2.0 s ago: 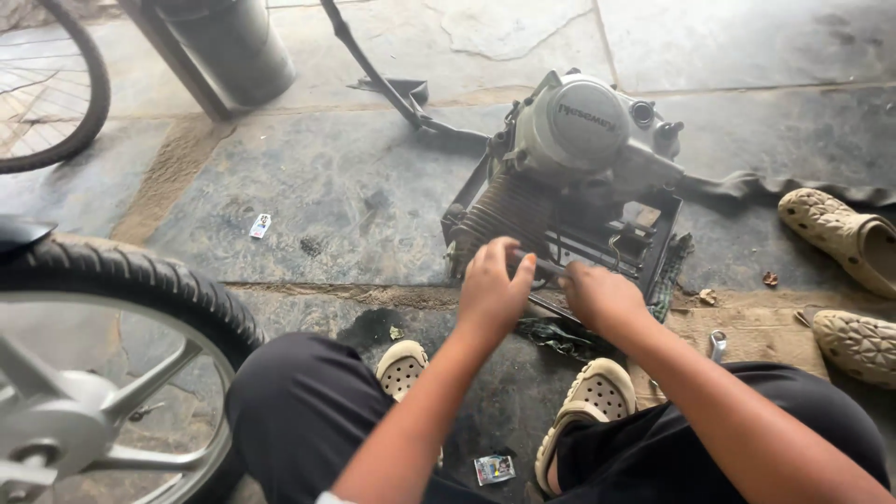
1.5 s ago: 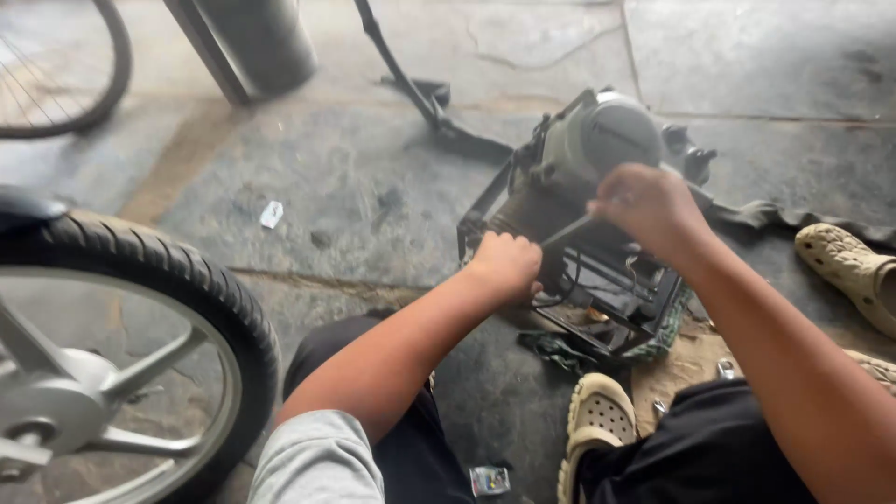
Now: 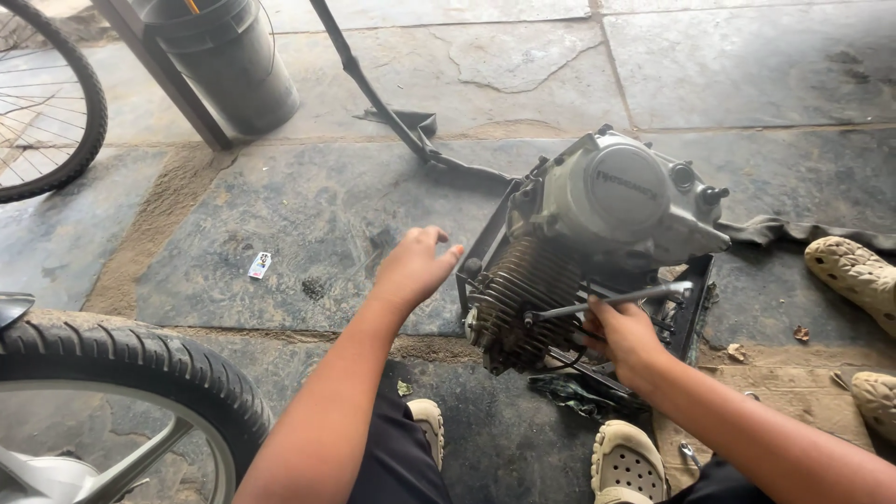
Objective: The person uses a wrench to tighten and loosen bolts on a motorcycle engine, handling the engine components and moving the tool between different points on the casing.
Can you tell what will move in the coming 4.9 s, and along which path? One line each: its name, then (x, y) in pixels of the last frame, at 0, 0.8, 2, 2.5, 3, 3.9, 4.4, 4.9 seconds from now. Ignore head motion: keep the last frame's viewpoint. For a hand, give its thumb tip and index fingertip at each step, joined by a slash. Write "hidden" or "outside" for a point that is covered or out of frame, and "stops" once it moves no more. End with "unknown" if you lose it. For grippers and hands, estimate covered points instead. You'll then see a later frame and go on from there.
silver ring wrench: (610, 301) (596, 302) (579, 300) (584, 294) (615, 290) (604, 319) (606, 319) (581, 308)
left hand: (456, 245)/(439, 238) (487, 259)/(464, 246) (543, 297)/(533, 281) (517, 321)/(525, 286) (536, 321)/(539, 290) (518, 327)/(524, 298) (517, 319)/(521, 295) (520, 320)/(522, 293)
right hand: (591, 295)/(588, 302) (577, 307)/(569, 309) (562, 306)/(551, 304) (571, 298)/(559, 301) (598, 285)/(589, 290) (585, 306)/(577, 312) (596, 305)/(586, 315) (577, 316)/(563, 313)

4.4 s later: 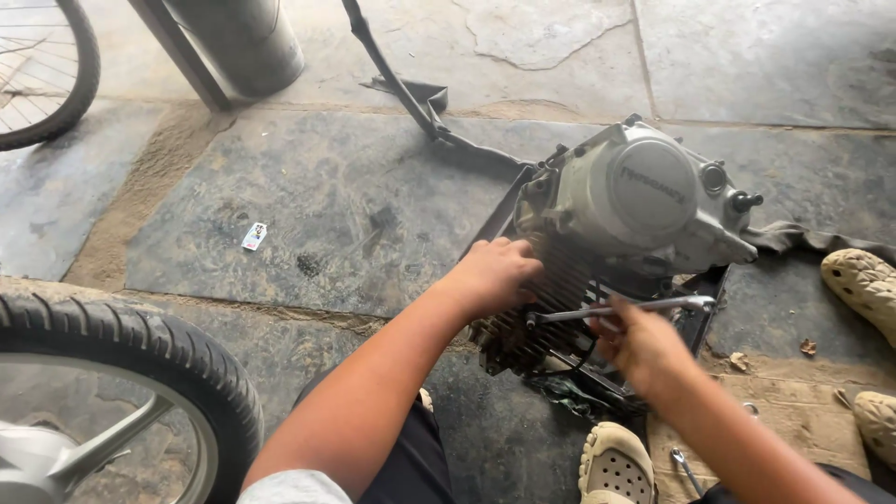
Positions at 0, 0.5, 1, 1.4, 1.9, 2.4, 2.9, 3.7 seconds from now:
silver ring wrench: (622, 309) (598, 297) (625, 309) (623, 327) (605, 297) (613, 317) (582, 335) (564, 337)
left hand: (529, 305)/(534, 280) (531, 306)/(535, 278) (531, 313)/(537, 282) (533, 317)/(539, 286) (533, 322)/(541, 296) (541, 318)/(542, 292) (530, 258)/(524, 245) (541, 280)/(533, 258)
right hand: (612, 295)/(600, 305) (593, 306)/(578, 302) (595, 310)/(584, 311) (601, 322)/(595, 326) (579, 306)/(569, 308) (604, 306)/(585, 320) (587, 341)/(575, 355) (560, 334)/(578, 342)

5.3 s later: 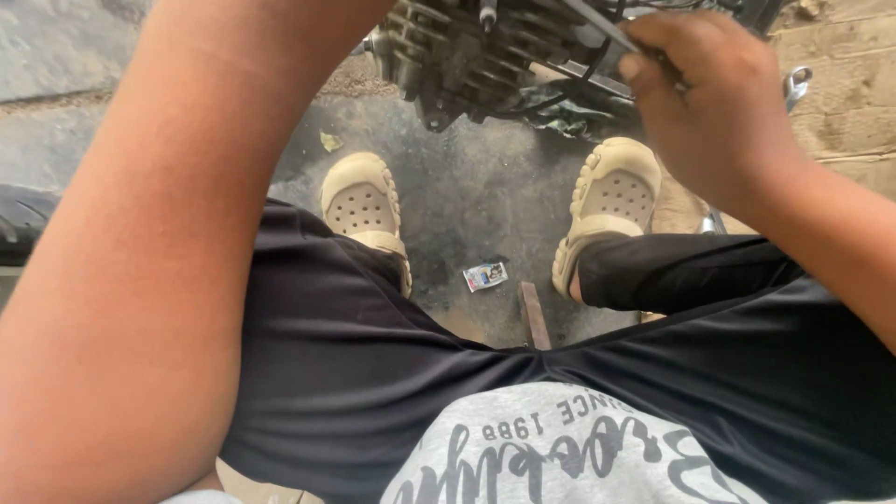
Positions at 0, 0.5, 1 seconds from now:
silver ring wrench: (624, 39) (639, 22) hidden
right hand: (627, 70)/(633, 48) (623, 61)/(621, 51) (730, 9)/(715, 28)

